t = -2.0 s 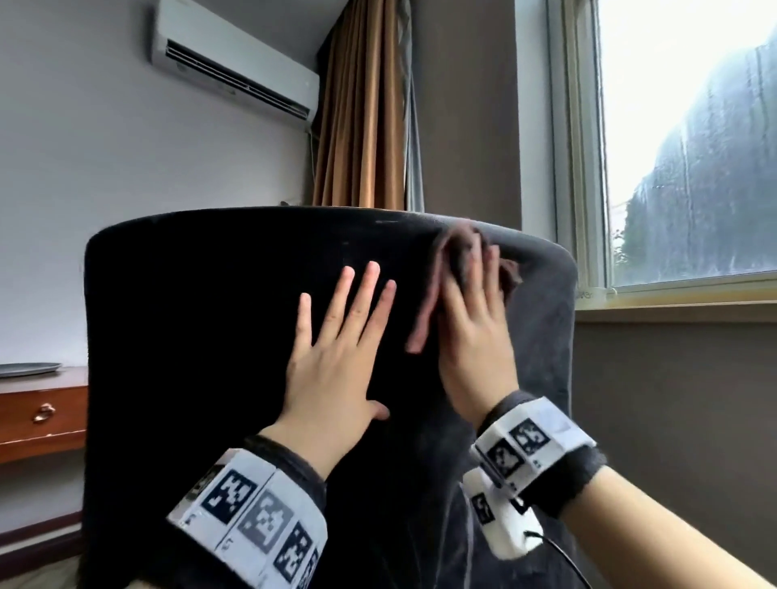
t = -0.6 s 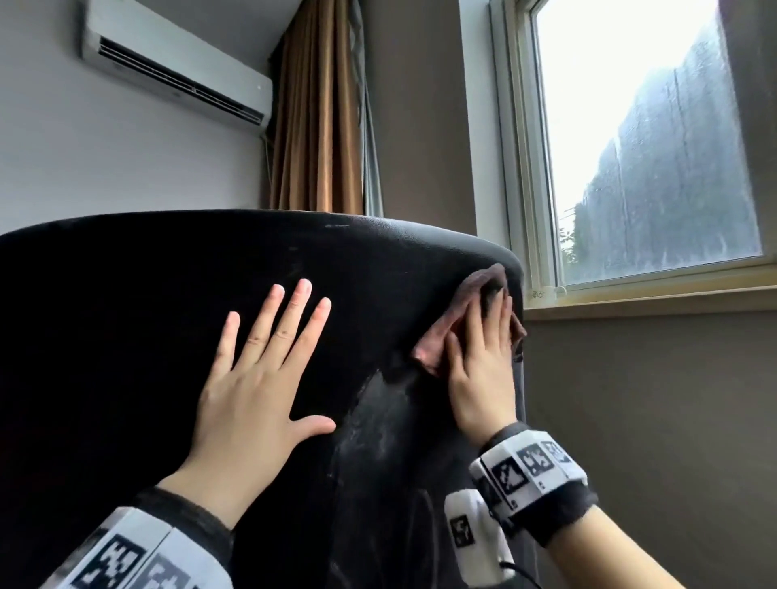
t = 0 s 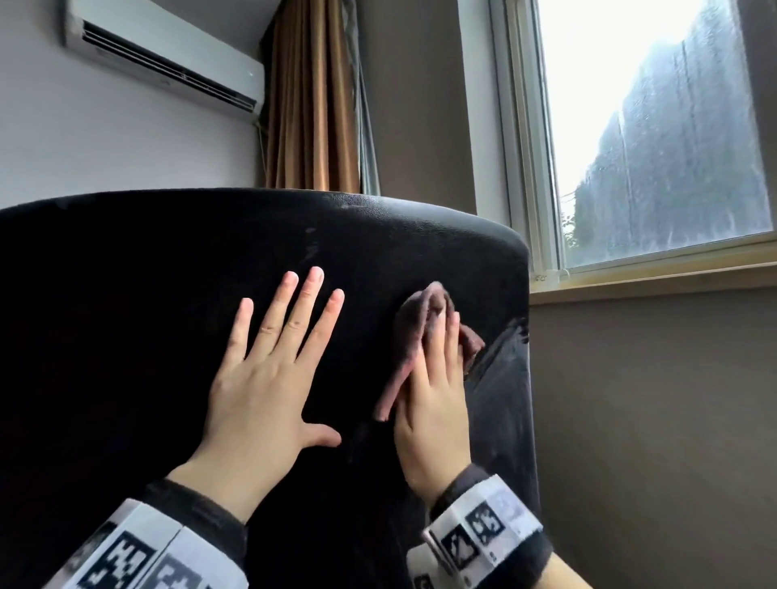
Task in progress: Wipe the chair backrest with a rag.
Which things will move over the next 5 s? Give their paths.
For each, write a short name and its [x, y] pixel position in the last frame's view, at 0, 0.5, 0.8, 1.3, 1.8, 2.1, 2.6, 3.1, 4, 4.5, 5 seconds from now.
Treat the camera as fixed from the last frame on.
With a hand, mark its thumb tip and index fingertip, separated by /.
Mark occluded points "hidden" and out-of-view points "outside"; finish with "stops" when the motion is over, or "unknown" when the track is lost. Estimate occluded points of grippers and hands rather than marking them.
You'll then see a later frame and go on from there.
pinkish-brown rag: [427, 330] [346, 465] [354, 383] [323, 395] [481, 360] [410, 408] [434, 405] [484, 385] [491, 382] [473, 429] [511, 451]
left hand: [330, 466]/[325, 303] [300, 462]/[294, 301] [272, 478]/[267, 321] [267, 493]/[260, 340] [268, 488]/[244, 341] [433, 517]/[489, 456] [427, 448]/[460, 413] [497, 448]/[526, 382] [475, 476]/[518, 391] [451, 526]/[489, 437] [516, 519]/[515, 475]
right hand: [398, 369]/[418, 312] [334, 506]/[316, 462] [360, 422]/[341, 375] [328, 430]/[315, 382] [456, 408]/[473, 343] [428, 473]/[438, 431] [473, 480]/[519, 379] [476, 498]/[541, 391] [475, 568]/[542, 447] outside/[550, 485] outside/[515, 502]

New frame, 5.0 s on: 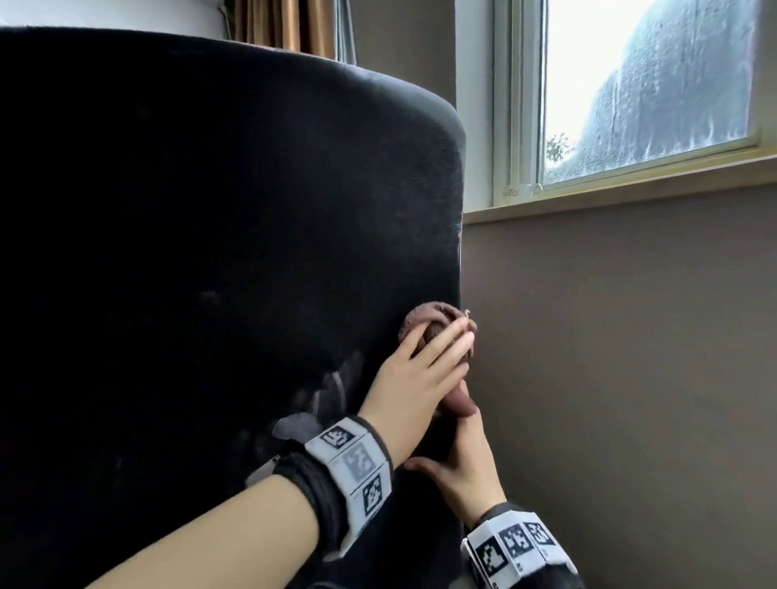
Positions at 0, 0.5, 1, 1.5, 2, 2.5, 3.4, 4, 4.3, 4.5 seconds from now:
pinkish-brown rag: [441, 342] [404, 374] [327, 432] [282, 409] [241, 423] [212, 498] [281, 455] [326, 575] [293, 498] [292, 555]
left hand: [435, 396]/[444, 363] [384, 430]/[413, 377] [310, 491]/[345, 426] [281, 472]/[304, 399] [228, 488]/[261, 415] [182, 577]/[232, 476] [274, 524]/[303, 457] outside/[331, 581] [253, 537]/[315, 497] outside/[315, 556]
right hand: [404, 466]/[442, 386] [408, 466]/[461, 387] [411, 462]/[455, 385] [387, 484]/[401, 373] [372, 483]/[375, 380] [374, 478]/[376, 379] [384, 469]/[386, 380] [385, 477]/[386, 382] [370, 511]/[369, 413] outside/[347, 486]

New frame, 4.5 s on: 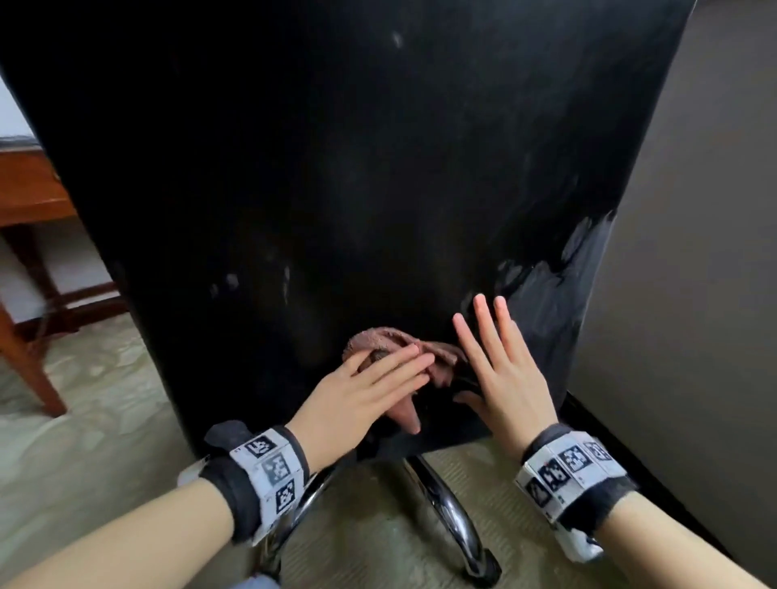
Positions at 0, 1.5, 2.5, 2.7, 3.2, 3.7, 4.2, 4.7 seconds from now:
pinkish-brown rag: [401, 364] [280, 238] [401, 383] [424, 394] [412, 382] [450, 391] [506, 332] [522, 261]
left hand: [366, 399]/[424, 368] [311, 296]/[308, 228] [366, 421]/[423, 382] [391, 436]/[436, 402] [385, 412]/[426, 384] [403, 423]/[446, 395] [417, 334]/[451, 251] [415, 327]/[451, 245]
right hand: [461, 407]/[458, 314] [499, 413]/[511, 330] [473, 414]/[506, 336] [480, 411]/[506, 337] [452, 456]/[478, 404] [419, 410]/[442, 370] [510, 341]/[533, 302] [522, 275]/[562, 233]

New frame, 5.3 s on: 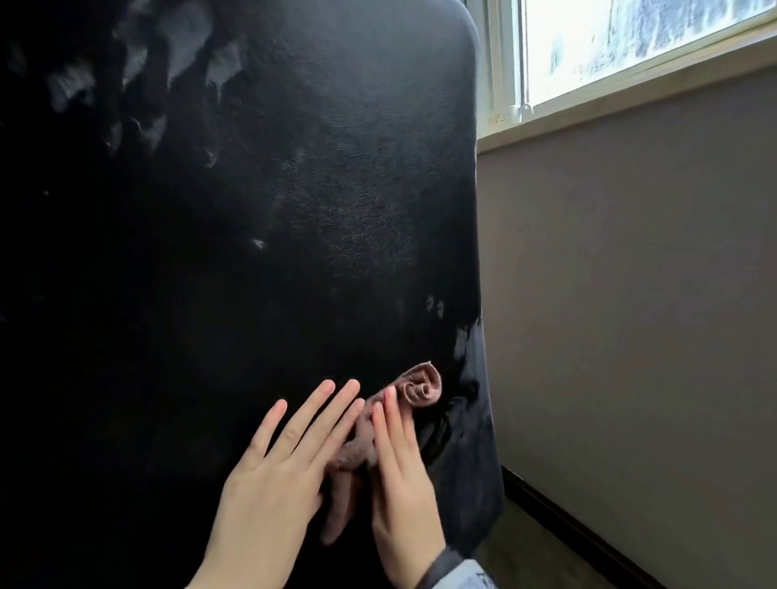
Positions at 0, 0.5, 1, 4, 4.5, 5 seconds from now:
pinkish-brown rag: [379, 431] [461, 390] [462, 327] hidden hidden [412, 575]
left hand: [301, 462]/[335, 395] [317, 504]/[330, 400] [310, 489]/[318, 406] [328, 476]/[335, 403] [327, 481]/[336, 406] [181, 580]/[179, 484]
right hand: [369, 457]/[377, 397] [449, 389]/[470, 346] [462, 337]/[481, 296] unknown

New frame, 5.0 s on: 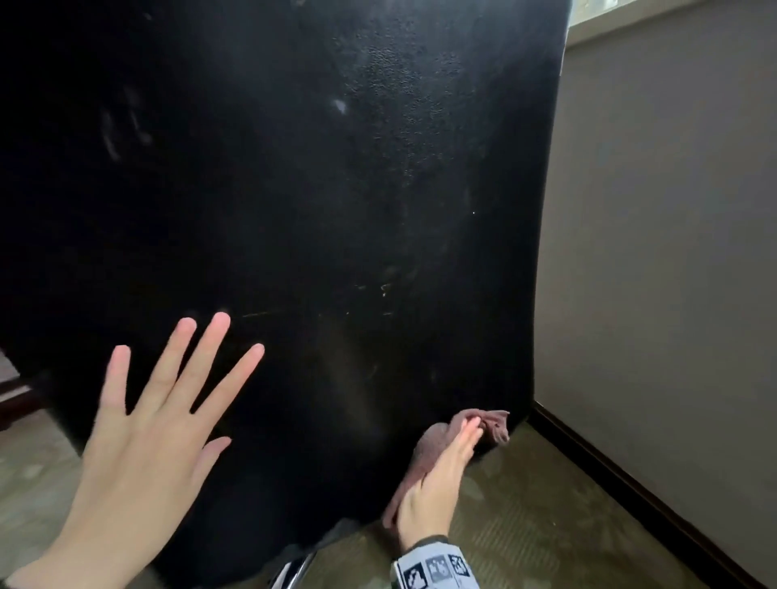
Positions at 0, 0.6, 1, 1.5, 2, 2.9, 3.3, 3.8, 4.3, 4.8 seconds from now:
pinkish-brown rag: [446, 449] [414, 448] [287, 524] [281, 328] outside [152, 73] [30, 69] outside [130, 125] [284, 109]
left hand: [252, 419]/[249, 343] [151, 444]/[69, 322] [166, 440]/[66, 341] [166, 473]/[84, 328] [125, 238]/outside [132, 239]/outside [129, 245]/outside [67, 225]/outside [90, 323]/outside [106, 314]/outside
right hand: [431, 433]/[467, 405] [396, 471]/[416, 414] [310, 529]/[272, 513] [309, 338]/[275, 307] [128, 16]/outside [190, 101]/[122, 4] [59, 52]/outside outside [165, 139]/[116, 69] [301, 154]/[281, 58]

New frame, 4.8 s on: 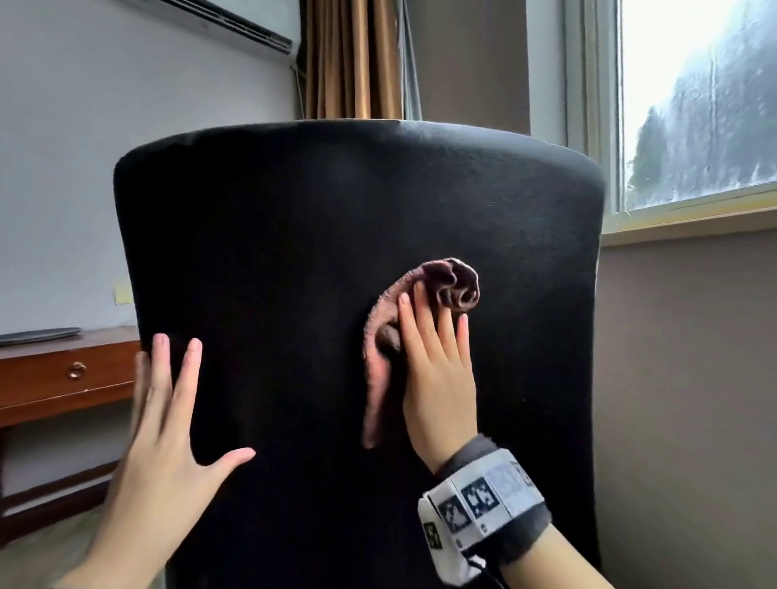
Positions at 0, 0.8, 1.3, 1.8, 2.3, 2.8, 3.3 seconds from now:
pinkish-brown rag: [410, 322] [544, 372] [507, 438] [466, 532] [539, 508] [313, 584] [260, 507]
left hand: [253, 457]/[196, 333] [270, 463]/[217, 349] [293, 496]/[245, 383] [300, 499]/[252, 387] [318, 502]/[272, 392] [280, 477]/[257, 392] [231, 466]/[227, 402]
right hand: [417, 350]/[413, 294] [515, 390]/[540, 342] [491, 469]/[519, 413] [429, 535]/[465, 481] [510, 502]/[539, 485] [341, 577]/[309, 544] [281, 521]/[260, 484]

